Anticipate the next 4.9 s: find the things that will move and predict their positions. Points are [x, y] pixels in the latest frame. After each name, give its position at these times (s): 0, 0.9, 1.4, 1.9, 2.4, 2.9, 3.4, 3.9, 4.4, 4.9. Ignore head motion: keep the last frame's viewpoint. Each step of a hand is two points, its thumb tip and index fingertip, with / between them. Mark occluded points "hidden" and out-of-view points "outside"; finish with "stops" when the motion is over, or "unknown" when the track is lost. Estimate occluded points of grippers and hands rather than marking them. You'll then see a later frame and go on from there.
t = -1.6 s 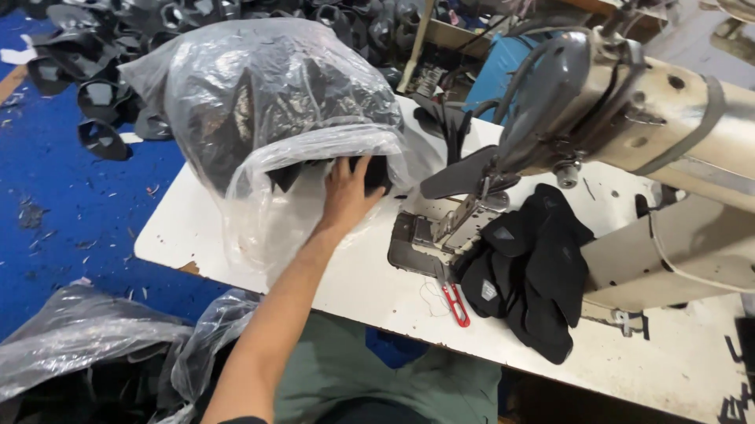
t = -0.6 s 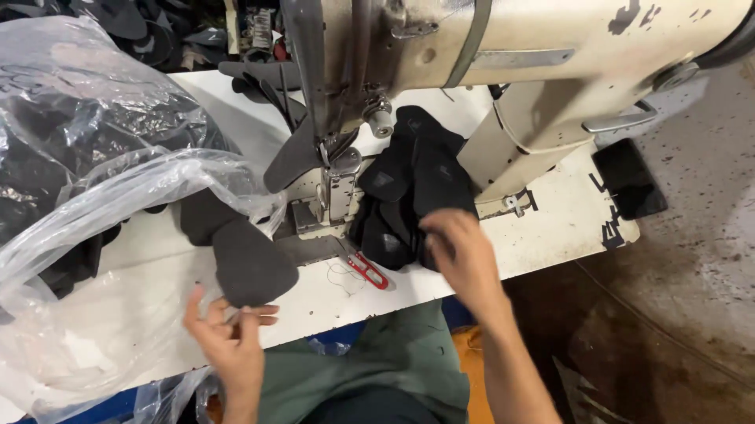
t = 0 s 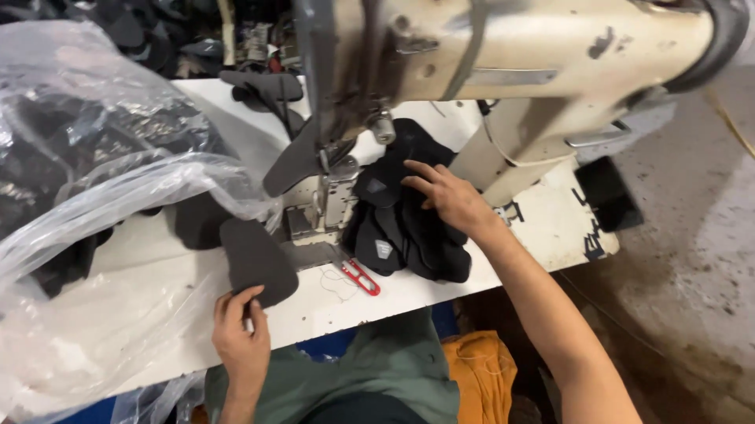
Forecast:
gray foam shoe tongue piece: [257, 261] [261, 270] [274, 273] [268, 274] [264, 272] [309, 274] [311, 276] [315, 240] [313, 177] [308, 158]
black fabric tongue piece with logo: hidden [555, 175] [572, 163] [533, 220] [321, 274] [335, 280] hidden hidden hidden hidden
left hand: [257, 302]/[258, 287] [258, 308]/[257, 296] [266, 305]/[267, 293] [259, 304]/[257, 296] [259, 314]/[253, 297] [298, 302]/[299, 286] [296, 310]/[291, 290] [321, 271]/[321, 243] [309, 198]/[311, 166] [303, 183]/[307, 160]
right hand: [428, 204]/[406, 180] [568, 193]/[581, 189] [568, 169]/[579, 166] [537, 235]/[547, 225] [336, 295]/[336, 269] [343, 286]/[336, 272] [337, 293]/[338, 272] [352, 251]/[345, 228] [351, 184]/[371, 141] [547, 159]/[583, 141]

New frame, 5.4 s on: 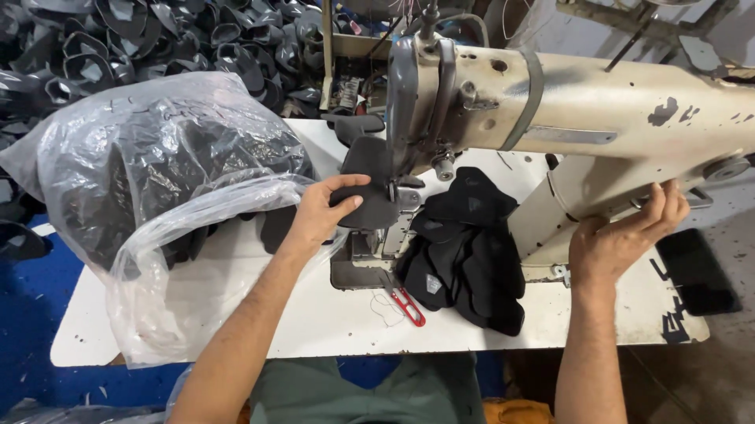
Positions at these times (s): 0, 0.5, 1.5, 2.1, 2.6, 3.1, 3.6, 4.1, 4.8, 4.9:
gray foam shoe tongue piece: [367, 184] [354, 175] [344, 193] [341, 194] [354, 228] [359, 206] [361, 186] stops
gray foam shoe tongue piece: [280, 228] [280, 228] [280, 228] [280, 228] [280, 228] [280, 228] [280, 228] [280, 228] [275, 237] [266, 242]
black fabric tongue piece with logo: hidden hidden hidden hidden hidden hidden hidden [455, 211] [370, 314] [360, 310]
left hand: [360, 202]/[366, 182] [352, 195]/[352, 173] [372, 214]/[363, 187] [382, 234]/[351, 193] [425, 274]/[374, 222] [419, 259]/[382, 216] [357, 237]/[333, 201] [361, 322]/[350, 293] [273, 252]/[253, 239] [259, 264]/[243, 255]
right hand: [605, 226]/[651, 190] [606, 229]/[646, 195] [605, 227]/[649, 192] [598, 222]/[640, 193] [606, 215]/[647, 193] [606, 231]/[646, 198] [561, 235]/[569, 206] [468, 220]/[464, 190] [393, 323]/[396, 303] [386, 319]/[386, 303]

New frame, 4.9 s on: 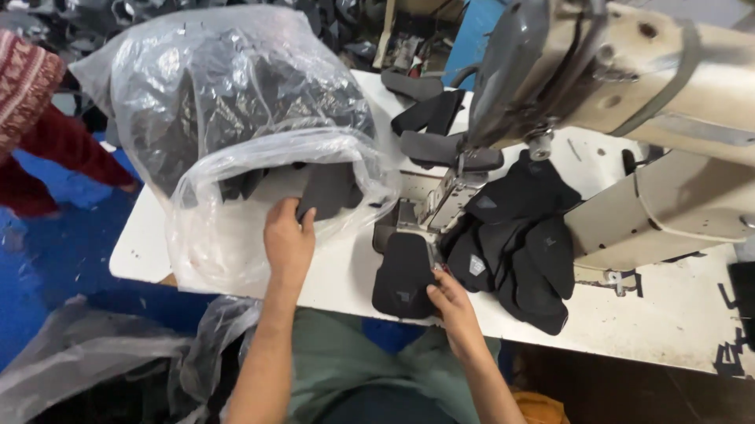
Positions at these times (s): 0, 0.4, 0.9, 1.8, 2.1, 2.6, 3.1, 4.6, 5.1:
gray foam shoe tongue piece: [326, 192] [389, 247] [400, 257] [426, 187] [431, 161] [434, 154] [433, 147] [411, 156] [408, 161]
black fabric tongue piece with logo: [405, 276] [413, 266] [422, 268] hidden hidden hidden hidden hidden hidden
left hand: [313, 213]/[299, 202] [378, 280]/[382, 267] [390, 287]/[395, 272] [427, 221]/[431, 184] [421, 196]/[436, 162] [422, 186]/[439, 161] [421, 178]/[436, 149] [436, 186]/[431, 152] [435, 214]/[414, 167]
right hand: [430, 289]/[431, 274] [426, 282]/[422, 267] [424, 278]/[419, 264] [458, 204]/[476, 164] [473, 195]/[504, 159] [682, 243]/[736, 227] [700, 236]/outside [701, 239]/outside [692, 232]/outside

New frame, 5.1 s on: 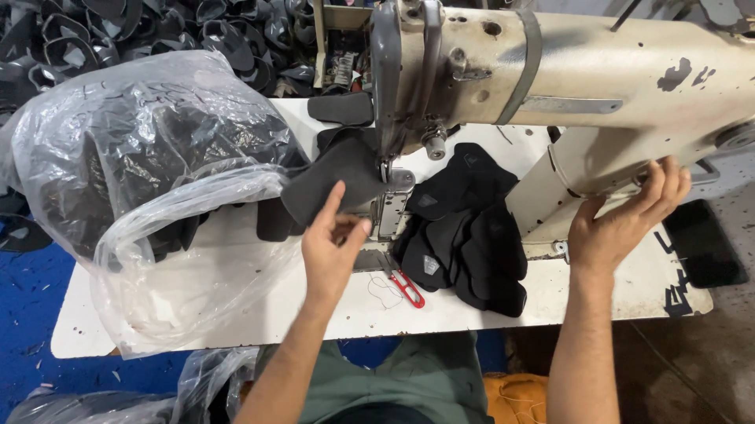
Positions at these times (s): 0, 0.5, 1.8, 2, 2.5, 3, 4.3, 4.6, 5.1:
gray foam shoe tongue piece: [333, 180] [346, 219] [348, 167] stops
gray foam shoe tongue piece: hidden hidden hidden hidden hidden hidden [255, 287] [284, 295] [340, 257]
black fabric tongue piece with logo: hidden hidden hidden [446, 194] [446, 194] [446, 194] [446, 195] [437, 219] [418, 249]
gray foam shoe tongue piece: hidden hidden hidden hidden hidden hidden [286, 260] [263, 278] [263, 278]
left hand: [368, 225]/[341, 184] [412, 288]/[366, 225] [352, 216]/[329, 179] [305, 228]/[278, 205] [278, 273]/[257, 243] [247, 244]/[214, 221] [241, 284]/[244, 281] [255, 294]/[248, 279] [311, 290]/[299, 273]
right hand: [601, 201]/[645, 170] [602, 205]/[652, 169] [494, 258]/[490, 239] [374, 326]/[362, 317] [371, 326]/[359, 321] [371, 326]/[360, 321] [432, 218]/[438, 189] [452, 189]/[455, 184] [437, 279]/[458, 245]

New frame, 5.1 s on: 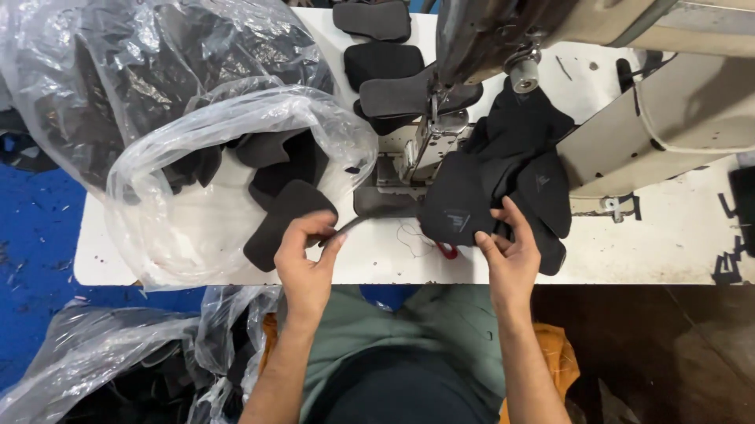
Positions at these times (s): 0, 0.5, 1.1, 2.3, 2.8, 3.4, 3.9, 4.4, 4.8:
gray foam shoe tongue piece: [375, 205] [364, 227] [389, 227] [397, 223] [401, 160] [400, 111] [402, 102] [388, 84] [380, 141]
black fabric tongue piece with logo: [460, 200] [495, 198] [421, 224] hidden hidden hidden hidden hidden hidden
left hand: [340, 239]/[329, 220] [337, 252]/[340, 258] [366, 243]/[363, 224] [381, 251]/[376, 226] [407, 195]/[405, 156] [398, 144]/[404, 115] [396, 134]/[404, 103] [392, 120]/[388, 86] [406, 175]/[403, 137]
right hand: [479, 235]/[508, 199] [499, 237]/[514, 223] [425, 243]/[421, 225] [423, 244]/[420, 227] [445, 174]/[454, 130] [587, 147]/[612, 101] [710, 172]/outside [717, 171]/outside [716, 153]/outside

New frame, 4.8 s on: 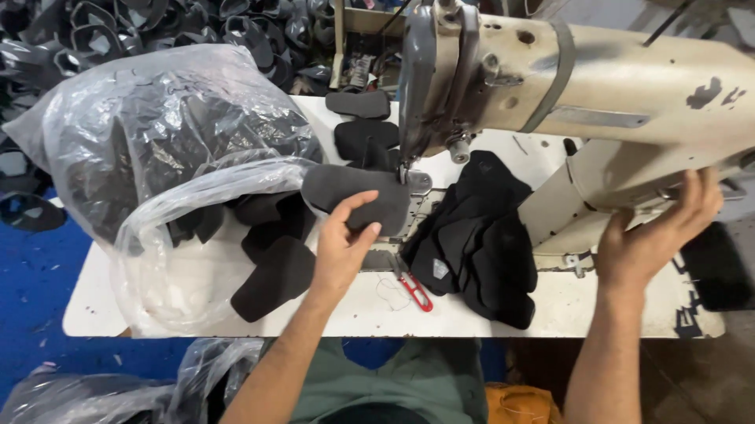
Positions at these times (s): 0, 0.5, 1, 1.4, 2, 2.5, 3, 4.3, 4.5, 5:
gray foam shoe tongue piece: [356, 198] [355, 181] [348, 173] [351, 208] [369, 200] [375, 194] [393, 160] stops
gray foam shoe tongue piece: [274, 279] [274, 279] [274, 279] [274, 279] [274, 279] [274, 279] [274, 279] [304, 257] [346, 269] [366, 270]
black fabric tongue piece with logo: hidden hidden hidden hidden hidden hidden [490, 258] [373, 275] [381, 269] [391, 283]
left hand: [377, 226]/[373, 194] [382, 205]/[376, 180] [380, 201]/[368, 171] [402, 264]/[366, 206] [435, 256]/[390, 204] [428, 253]/[391, 207] [384, 278]/[378, 252] [306, 265]/[281, 253] [346, 298]/[324, 271] [359, 297]/[364, 280]
right hand: [624, 205]/[685, 178] [626, 218]/[681, 181] [625, 218]/[673, 176] [611, 205]/[665, 188] [620, 210]/[680, 182] [626, 233]/[667, 200] [494, 246]/[512, 226] [394, 295]/[397, 286] [390, 291]/[388, 282] [396, 289]/[386, 279]

